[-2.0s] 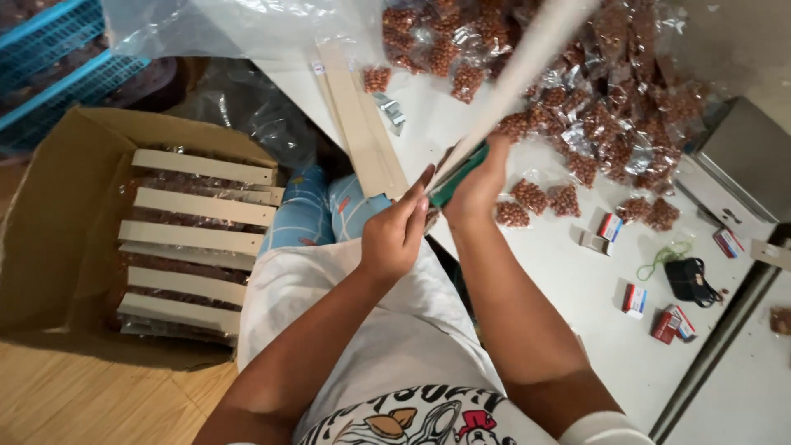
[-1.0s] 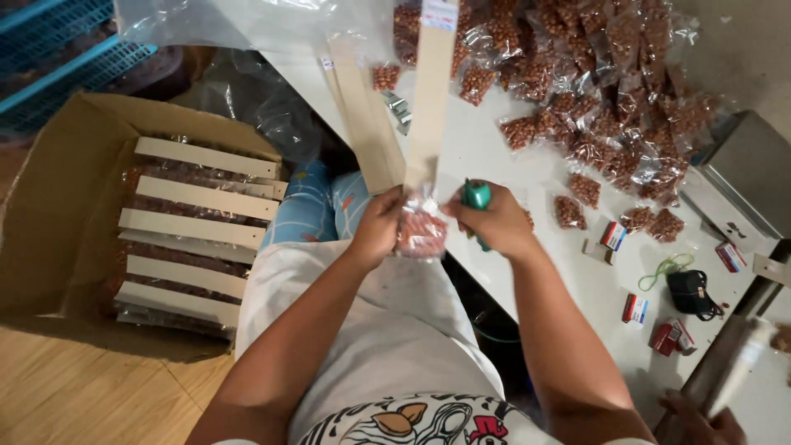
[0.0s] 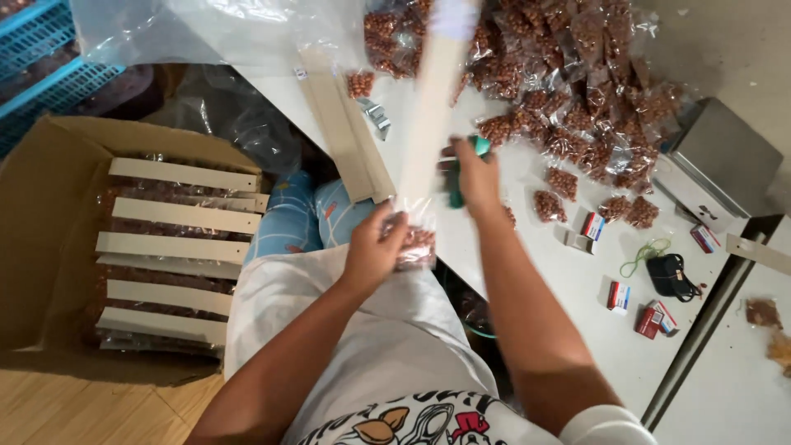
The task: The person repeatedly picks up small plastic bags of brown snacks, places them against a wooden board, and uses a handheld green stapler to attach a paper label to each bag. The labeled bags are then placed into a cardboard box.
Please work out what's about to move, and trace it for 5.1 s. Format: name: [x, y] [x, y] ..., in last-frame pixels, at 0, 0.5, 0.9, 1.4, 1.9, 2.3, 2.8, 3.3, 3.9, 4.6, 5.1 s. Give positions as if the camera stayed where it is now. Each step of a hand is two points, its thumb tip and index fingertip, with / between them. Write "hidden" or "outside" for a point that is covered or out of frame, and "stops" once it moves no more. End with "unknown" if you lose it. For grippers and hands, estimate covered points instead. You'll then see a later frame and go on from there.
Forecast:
green stapler: [465, 167] [495, 228] [450, 197] [450, 177] [562, 202] [475, 205] [474, 176] [452, 182] [514, 205] [452, 192] [459, 169]
labeled cardboard strip: [431, 105] [393, 154] [418, 117] [500, 122] [389, 171] [411, 153] [428, 144] [452, 158] [393, 177] [407, 172] [418, 170]
small bag of brown snacks: hidden [383, 280] [393, 264] [393, 283] [394, 301] [397, 295] [398, 291] [403, 292] [400, 308] stops
small bag of brown snacks: [417, 240] [389, 249] [391, 260] [393, 273] [396, 288] [399, 283] [401, 278] [400, 286] stops
small bag of brown snacks: [508, 218] [457, 251] [402, 229] [420, 229] [404, 246] [398, 250] [402, 265] [400, 271] stops
small bag of brown snacks: [550, 206] [550, 206] [550, 206] [550, 206] [539, 212] [426, 251] [416, 231] [429, 237] [402, 234] [403, 263] [409, 257]
small bag of brown snacks: [562, 183] [562, 183] [562, 183] [562, 183] [562, 183] [562, 183] [562, 183] [562, 183] [505, 217] [389, 236] [399, 231]
left hand: [407, 218]/[405, 198] [391, 216]/[384, 215] [399, 201]/[404, 195] [413, 208]/[418, 178] [395, 216]/[388, 217] [405, 208]/[402, 197] [407, 203]/[405, 193] [426, 215]/[416, 191] [403, 196]/[390, 200] [387, 196]/[399, 194] [403, 205]/[401, 185]
right hand: [465, 142]/[465, 144] [464, 239]/[464, 231] [418, 202]/[425, 198] [481, 137]/[461, 147] [541, 203]/[563, 205] [453, 219]/[452, 207] [461, 162]/[456, 163] [476, 138]/[458, 158] [507, 217]/[516, 199] [428, 199]/[430, 195] [463, 134]/[457, 145]

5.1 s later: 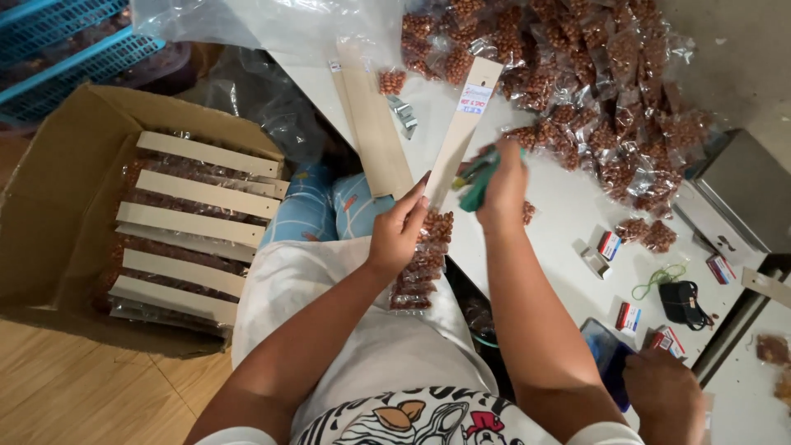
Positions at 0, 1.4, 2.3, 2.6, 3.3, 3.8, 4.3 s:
green stapler: [483, 177] [520, 216] [475, 163] [489, 172] [566, 95] [541, 204] [549, 226]
labeled cardboard strip: [442, 173] [424, 175] [456, 173] [419, 177] [407, 203] [396, 195] [392, 192]
small bag of brown snacks: [435, 229] [416, 246] hidden hidden hidden hidden hidden
small bag of brown snacks: [526, 213] [465, 236] [448, 215] [426, 207] [414, 222] [403, 217] [401, 214]
left hand: [424, 206]/[423, 187] [419, 183]/[416, 171] [437, 193]/[440, 165] [411, 179]/[408, 174] [397, 202]/[398, 218] [394, 197]/[387, 186] [396, 181]/[388, 181]
right hand: [492, 142]/[484, 153] [487, 215]/[491, 206] [507, 105]/[482, 114] [494, 147]/[496, 151] [574, 111]/[569, 74] [539, 217]/[547, 175] [545, 208]/[550, 205]

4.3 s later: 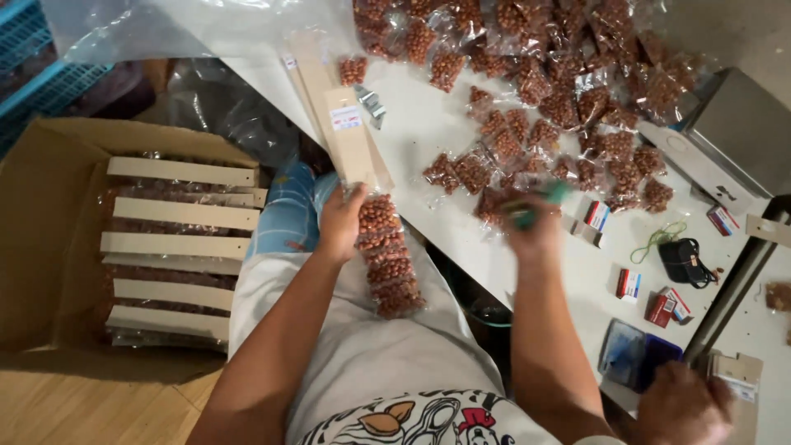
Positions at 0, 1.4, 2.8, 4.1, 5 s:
green stapler: [535, 205] [464, 209] [416, 156] [450, 142] [492, 113]
labeled cardboard strip: [366, 192] [378, 185] [394, 177] [399, 167] [398, 175]
left hand: [368, 181]/[361, 180] [383, 180]/[379, 183] [384, 196]/[379, 166] [376, 159]/[386, 151] [394, 164]/[392, 156]
right hand: [528, 187]/[534, 182] [451, 226]/[469, 212] [424, 93]/[421, 103] [415, 154]/[429, 154] [464, 121]/[474, 124]

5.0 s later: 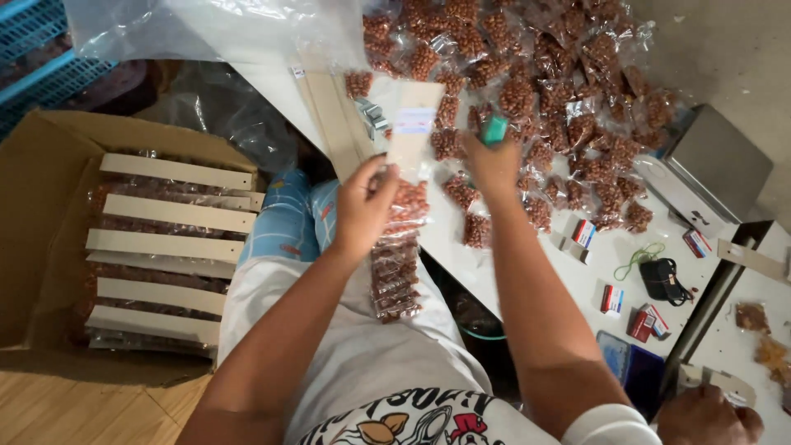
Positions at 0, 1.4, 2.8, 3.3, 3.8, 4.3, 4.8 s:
green stapler: [494, 131] [451, 129] [567, 248] [526, 229] [500, 259] [498, 237] [453, 217]
labeled cardboard strip: hidden hidden [339, 133] [334, 153] [317, 189] [359, 179] [400, 111]
small bag of brown snacks: hidden hidden [479, 230] [479, 230] [479, 230] [481, 225] [406, 251]
left hand: [403, 172]/[401, 164] [409, 167]/[410, 133] [365, 181]/[334, 186] [348, 208]/[334, 209] [327, 233]/[332, 243] [357, 264]/[364, 263] [393, 206]/[398, 211]
right hand: [467, 137]/[476, 140] [477, 84]/[457, 99] [592, 216]/[578, 219] [505, 237]/[515, 237] [490, 269]/[511, 262] [476, 248]/[494, 236] [418, 222]/[428, 225]

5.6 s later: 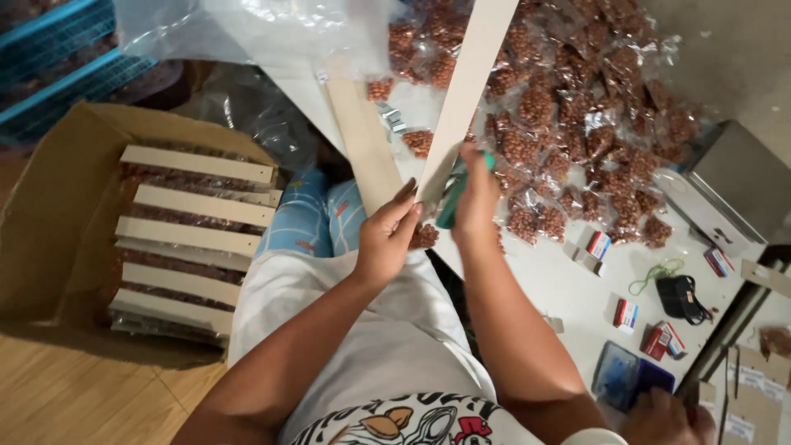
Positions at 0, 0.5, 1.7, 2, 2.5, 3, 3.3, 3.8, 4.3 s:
green stapler: [460, 188] [529, 187] [487, 174] [469, 183] [517, 179] [468, 181] [494, 167] [472, 177] [516, 199]
labeled cardboard strip: [463, 93] [428, 121] [493, 105] [520, 109] [408, 110] [451, 98] [481, 90] [497, 106] [404, 143]
small bag of brown snacks: [423, 235] [415, 247] [435, 222] [419, 232] [395, 246] hidden hidden hidden [396, 268]
left hand: [420, 209]/[418, 191] [413, 208]/[412, 197] [430, 203]/[431, 183] [430, 214]/[432, 193] [398, 205]/[391, 195] [418, 187]/[420, 188] [425, 189]/[423, 171] [435, 208]/[433, 188] [399, 212]/[396, 203]
right hand: [473, 144]/[464, 159] [489, 194]/[522, 194] [515, 131]/[488, 145] [500, 133]/[473, 156] [502, 187]/[515, 176] [437, 191]/[448, 187] [489, 136]/[482, 149] [496, 135]/[481, 154] [504, 215]/[507, 199]

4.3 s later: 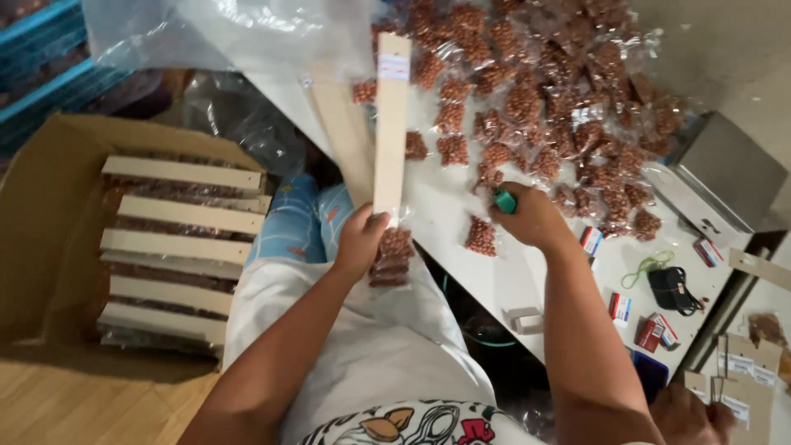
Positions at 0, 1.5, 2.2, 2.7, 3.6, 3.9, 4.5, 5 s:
green stapler: [504, 200] [526, 226] [462, 205] [458, 182] [504, 176] [534, 214] [458, 209] [454, 186]
labeled cardboard strip: [391, 148] [396, 178] [431, 155] [432, 142] [424, 172] [391, 187] [414, 168] [440, 168]
small bag of brown snacks: [388, 274] [391, 302] [401, 294] [407, 297] [418, 302] [396, 309] [396, 304] [394, 299]
small bag of brown snacks: [481, 236] [481, 236] [415, 245] [423, 233] [430, 250] [401, 245] [403, 264] [405, 264]
small bag of brown snacks: hidden hidden hidden hidden hidden [515, 203] [409, 235] [421, 236]
left hand: [389, 218]/[385, 208] [392, 220]/[393, 218] [397, 206]/[408, 205] [407, 214]/[409, 196] [414, 226]/[410, 219] [385, 211]/[380, 209] [395, 204]/[402, 198] [413, 214]/[411, 195]
right hand: [493, 217]/[496, 201] [495, 239]/[522, 237] [425, 220]/[438, 208] [485, 134]/[463, 158] [488, 159]/[498, 164] [515, 212]/[545, 199] [427, 208]/[434, 209] [486, 137]/[460, 155]

